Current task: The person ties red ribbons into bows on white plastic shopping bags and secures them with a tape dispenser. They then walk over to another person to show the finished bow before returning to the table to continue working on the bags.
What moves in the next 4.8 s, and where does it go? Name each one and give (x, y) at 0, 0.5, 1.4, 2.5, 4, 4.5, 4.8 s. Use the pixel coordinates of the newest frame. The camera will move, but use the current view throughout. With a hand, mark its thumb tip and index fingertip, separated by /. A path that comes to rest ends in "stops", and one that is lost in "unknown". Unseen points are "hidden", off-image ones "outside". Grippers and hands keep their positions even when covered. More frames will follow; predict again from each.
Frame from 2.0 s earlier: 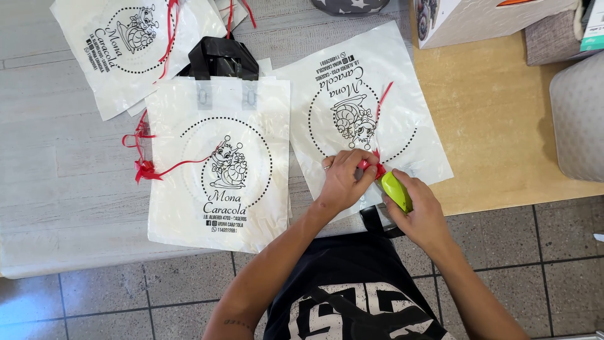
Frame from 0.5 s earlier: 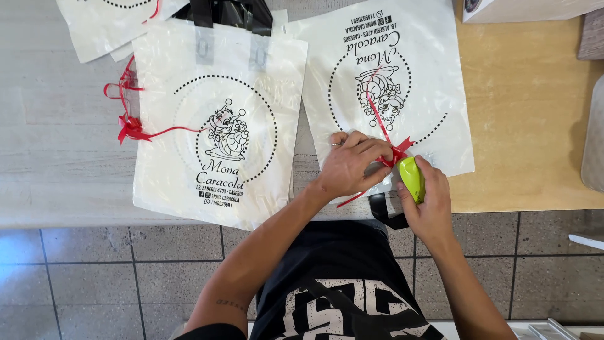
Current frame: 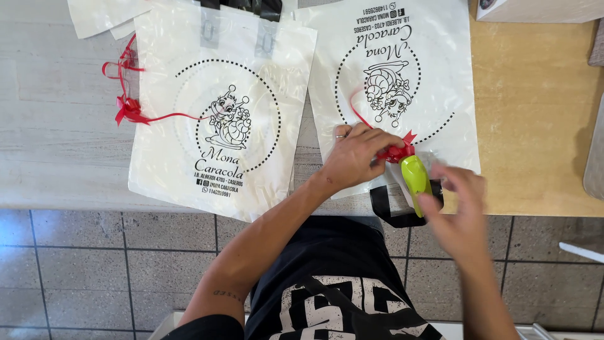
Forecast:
red ribbon bow: (398, 152) (398, 156) (409, 141) (401, 142) (407, 143) (408, 141) (421, 133)
left hand: (384, 162)/(399, 145) (387, 146)/(396, 139) (398, 155)/(402, 140) (395, 150)/(402, 134) (400, 147)/(399, 135) (400, 148)/(399, 136) (417, 140)/(413, 127)
right hand: (419, 196)/(434, 165) outside/(594, 249) (433, 122)/(438, 125) (416, 128)/(419, 127) (402, 151)/(406, 130) (404, 147)/(407, 131) (426, 133)/(422, 129)

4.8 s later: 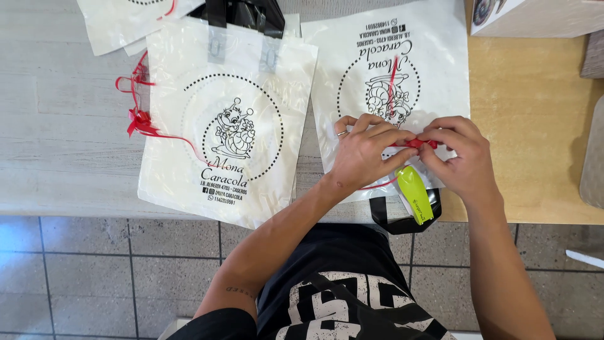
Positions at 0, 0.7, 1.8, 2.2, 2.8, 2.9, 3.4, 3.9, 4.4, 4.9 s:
red ribbon bow: (418, 143) (445, 166) outside outside outside outside outside outside outside outside
left hand: (414, 149)/(410, 136) (430, 170)/(424, 177) outside outside outside outside outside outside outside outside
right hand: (423, 143)/(419, 139) (459, 156)/(455, 153) outside outside outside outside outside outside outside outside

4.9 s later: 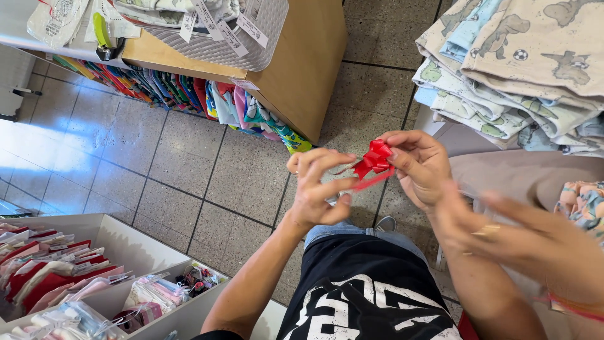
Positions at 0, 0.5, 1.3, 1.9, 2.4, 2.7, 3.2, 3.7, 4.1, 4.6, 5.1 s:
red ribbon bow: (377, 157) (395, 163) outside stops
left hand: (354, 192)/(362, 182) (378, 169)/(371, 174) (427, 218)/(430, 221) (320, 311)/(323, 309) unknown
right hand: (386, 153)/(389, 142) (403, 167)/(414, 160) (497, 196)/(468, 187) (380, 275)/(377, 270) (340, 321)/(356, 303) (358, 332)/(361, 317) outside/(353, 313) outside/(355, 315) outside/(354, 316) outside/(352, 313) outside/(353, 309)

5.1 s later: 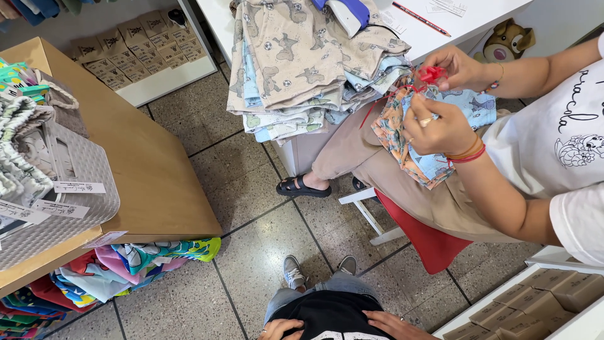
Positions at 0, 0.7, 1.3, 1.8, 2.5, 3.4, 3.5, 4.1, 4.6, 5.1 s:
red ribbon bow: (431, 75) (431, 75) (431, 75) (431, 75) (431, 75) (291, 286) (260, 313) outside outside outside
left hand: (299, 333)/(308, 329) (300, 338)/(307, 328) (298, 339)/(308, 328) outside/(309, 328) (285, 275)/(285, 246) (290, 301)/(280, 280) (257, 329)/(248, 308) outside outside outside
right hand: outside/(366, 319) outside/(365, 319) outside/(366, 319) outside/(366, 320) (396, 317)/(388, 301) (312, 284)/(314, 268) (287, 302)/(288, 287) outside outside outside

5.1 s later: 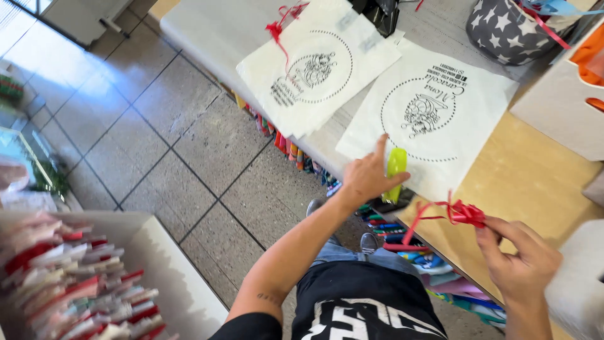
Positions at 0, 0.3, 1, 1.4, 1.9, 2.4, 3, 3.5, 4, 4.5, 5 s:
red ribbon bow: (466, 213) (447, 164) (414, 118) (428, 124) (391, 128) (392, 131) (392, 131) (392, 131) (392, 147) (393, 155) (395, 158)
lime green stapler: (395, 174) (380, 150) (340, 141) (313, 96) (316, 82) (321, 81) stops
white printed plastic bag with black handles: (423, 118) (423, 118) (423, 132) (435, 131) (436, 121) (436, 121) (409, 119) (409, 109) (413, 112) (413, 117) (413, 117)
left hand: (412, 173)/(384, 134) (387, 142)/(391, 122) (347, 123)/(364, 119) (317, 85)/(330, 68) (320, 73)/(309, 58) (362, 136)/(377, 125) (363, 169)/(378, 162) (392, 168)/(408, 157) (383, 173)/(403, 158) (380, 159)/(379, 158) (376, 150)/(373, 151)
right hand: (481, 221)/(484, 220) (461, 188)/(464, 187) (424, 157)/(427, 158) (440, 165)/(441, 162) (407, 174)/(408, 167) (427, 193)/(438, 184) (432, 178)/(444, 170) (426, 153)/(429, 143) (406, 179)/(418, 175) (404, 178)/(406, 175) (407, 183)/(410, 185)

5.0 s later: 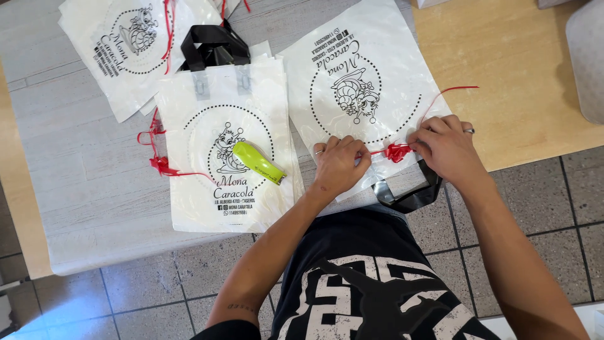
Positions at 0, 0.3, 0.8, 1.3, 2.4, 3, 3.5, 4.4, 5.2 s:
red ribbon bow: (397, 152) (395, 151) (395, 143) (398, 149) (398, 159) (405, 159) (409, 155) (403, 146) (403, 136)
lime green stapler: (259, 161) (259, 161) (259, 161) (259, 161) (259, 161) (263, 167) (406, 221) (434, 188) (424, 173)
left hand: (367, 156)/(363, 157) (365, 155)/(361, 158) (379, 153)/(392, 131) (386, 154)/(384, 146) (284, 162)/(280, 142) (264, 176)/(269, 162) (397, 228)/(411, 202) (394, 172)/(387, 166) (389, 160)/(385, 154)
right hand: (413, 146)/(415, 144) (414, 146)/(420, 145) (416, 141)/(418, 146) (400, 166)/(405, 148) (408, 167)/(399, 152) (420, 168)/(421, 160) (418, 222)/(404, 207) (439, 197)/(439, 189) (427, 183)/(434, 175)

